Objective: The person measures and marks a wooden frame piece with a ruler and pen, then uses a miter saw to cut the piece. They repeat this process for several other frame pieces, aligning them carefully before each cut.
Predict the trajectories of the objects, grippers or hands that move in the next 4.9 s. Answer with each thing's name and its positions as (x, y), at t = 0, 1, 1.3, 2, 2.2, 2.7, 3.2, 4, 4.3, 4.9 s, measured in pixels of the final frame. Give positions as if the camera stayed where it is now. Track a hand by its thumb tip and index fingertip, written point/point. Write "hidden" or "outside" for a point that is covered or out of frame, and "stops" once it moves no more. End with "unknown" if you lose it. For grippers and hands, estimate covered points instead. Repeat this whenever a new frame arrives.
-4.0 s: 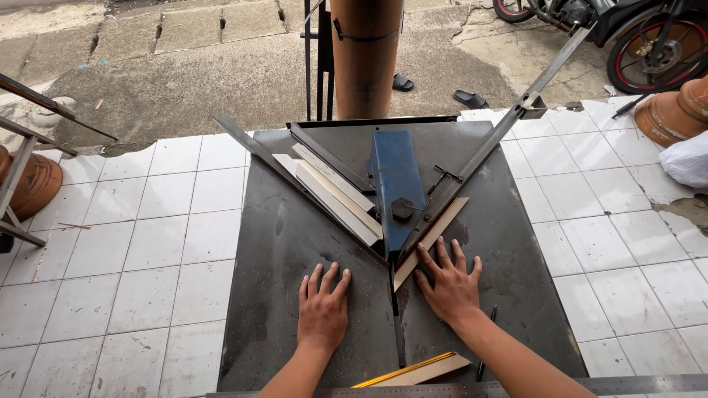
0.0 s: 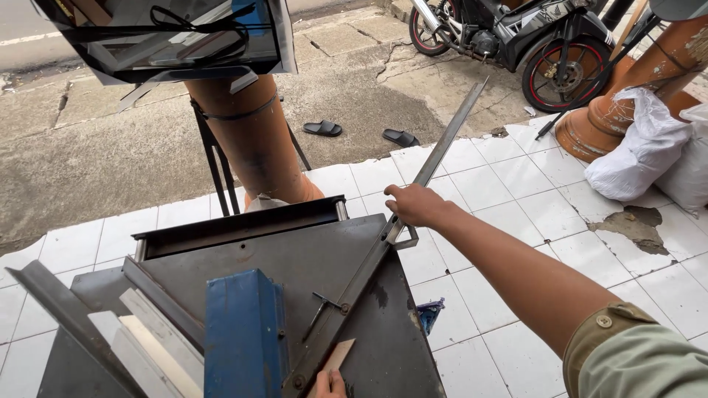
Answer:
metal stop clamp: (399, 232) (376, 268) (380, 261) (344, 319) (343, 320) (340, 325) (342, 313) (351, 307) (338, 327) (339, 326)
beige frame piece with gold edge: (334, 363) outside outside outside outside outside outside outside outside outside
left hand: (341, 388)/(339, 370) outside/(330, 393) outside outside/(334, 394) outside/(335, 392) outside/(334, 391) outside/(327, 393) outside outside/(330, 390) outside
right hand: (387, 200)/(387, 193) (352, 268)/(365, 258) (373, 245)/(368, 247) (321, 311)/(320, 305) (313, 319)/(318, 308) (320, 334)/(324, 326) (316, 330)/(336, 315) (343, 287)/(350, 290) (342, 346)/(355, 332) outside

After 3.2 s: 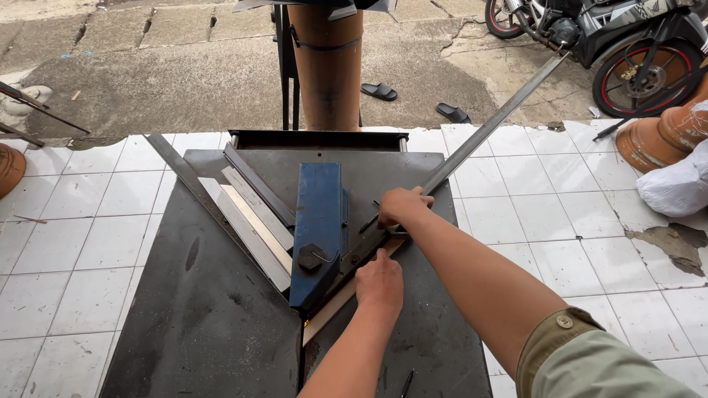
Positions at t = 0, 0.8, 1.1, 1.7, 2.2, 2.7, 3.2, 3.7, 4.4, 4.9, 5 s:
beige frame piece with gold edge: (350, 290) (353, 292) (354, 288) (349, 290) (355, 238) (350, 283) (333, 393) outside outside outside outside
beige frame piece with gold edge: hidden hidden hidden outside outside outside outside outside (233, 327) (242, 294) (246, 288)
left hand: (382, 285)/(381, 275) (385, 288)/(387, 280) (388, 306)/(389, 266) (226, 363)/(237, 318) (240, 306)/(249, 269) (227, 354)/(238, 314) outside outside outside/(258, 390) (279, 360)/(271, 312) (281, 356)/(274, 306)
right hand: (380, 227)/(396, 221) (402, 207)/(407, 210) (411, 228)/(419, 225) (339, 340)/(336, 298) (351, 282)/(344, 249) (344, 335)/(339, 293) outside outside (335, 380)/(326, 367) (343, 335)/(366, 302) (342, 334)/(366, 301)

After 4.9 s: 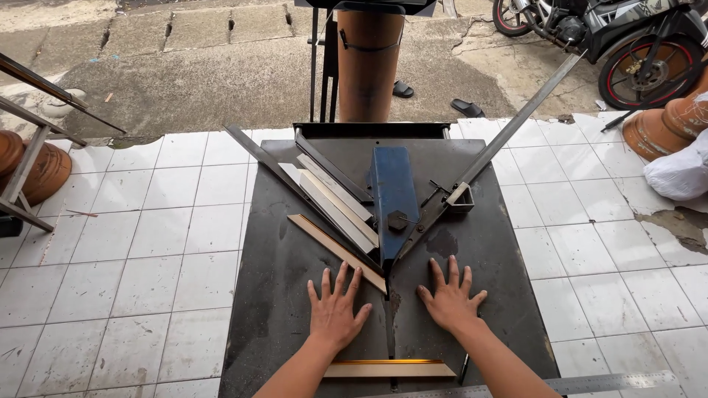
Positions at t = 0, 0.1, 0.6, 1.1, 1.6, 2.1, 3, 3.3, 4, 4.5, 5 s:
beige frame piece with gold edge: (337, 252) (340, 247) (344, 250) (344, 228) (344, 228) (327, 282) (364, 334) (404, 306) (417, 254) (420, 246) (419, 218)
left hand: (371, 304)/(359, 267) (371, 302)/(361, 262) (374, 304)/(365, 265) (359, 279)/(364, 247) (359, 280)/(364, 247) (357, 304)/(354, 281) (388, 322)/(385, 315) (383, 325)/(377, 338) (354, 300)/(344, 266) (354, 295)/(345, 262) (353, 268)/(346, 237)
right hand: (419, 286)/(433, 260) (418, 285)/(433, 259) (419, 286)/(433, 261) (417, 264)/(430, 243) (418, 264)/(429, 242) (420, 294)/(433, 267) (432, 285)/(398, 283) (444, 258)/(443, 268) (413, 271)/(422, 247) (417, 261)/(423, 238) (422, 242)/(421, 215)

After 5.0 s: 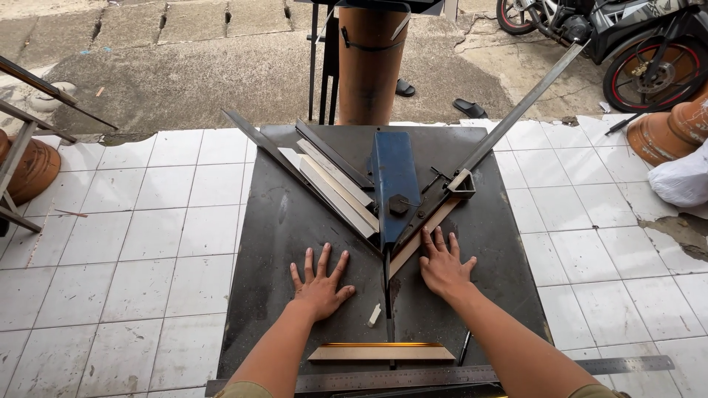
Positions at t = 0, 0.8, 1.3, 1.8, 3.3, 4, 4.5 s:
beige frame piece with gold edge: (424, 234) (424, 312) (404, 385) (412, 394) stops
black and gold ornate frame piece: hidden outside outside outside (337, 262) (337, 262) (338, 244)
left hand: (353, 286)/(346, 253) (367, 368)/(358, 356) outside outside (369, 295)/(341, 265) (369, 292)/(341, 263) (368, 273)/(343, 245)
right hand: (426, 258)/(425, 229) (428, 317)/(426, 295) (411, 383)/(403, 362) outside (426, 305)/(442, 276) (427, 305)/(443, 277) (426, 283)/(441, 256)

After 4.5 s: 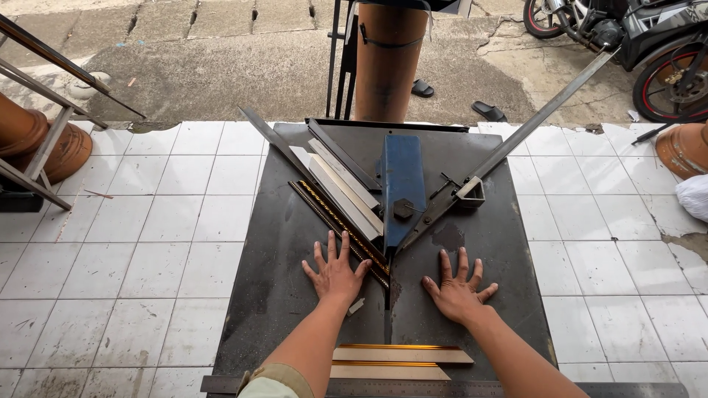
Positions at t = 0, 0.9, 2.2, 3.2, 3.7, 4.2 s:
black and gold ornate frame piece: (341, 232) (341, 260) (334, 269) (341, 251) stops
left hand: (368, 262)/(345, 234) (371, 298)/(352, 265) (359, 308)/(353, 280) (366, 300)/(357, 260) (366, 301)/(357, 260) (356, 289)/(357, 257)
right hand: (425, 276)/(443, 252) (424, 302)/(443, 271) (437, 298)/(464, 272) stops

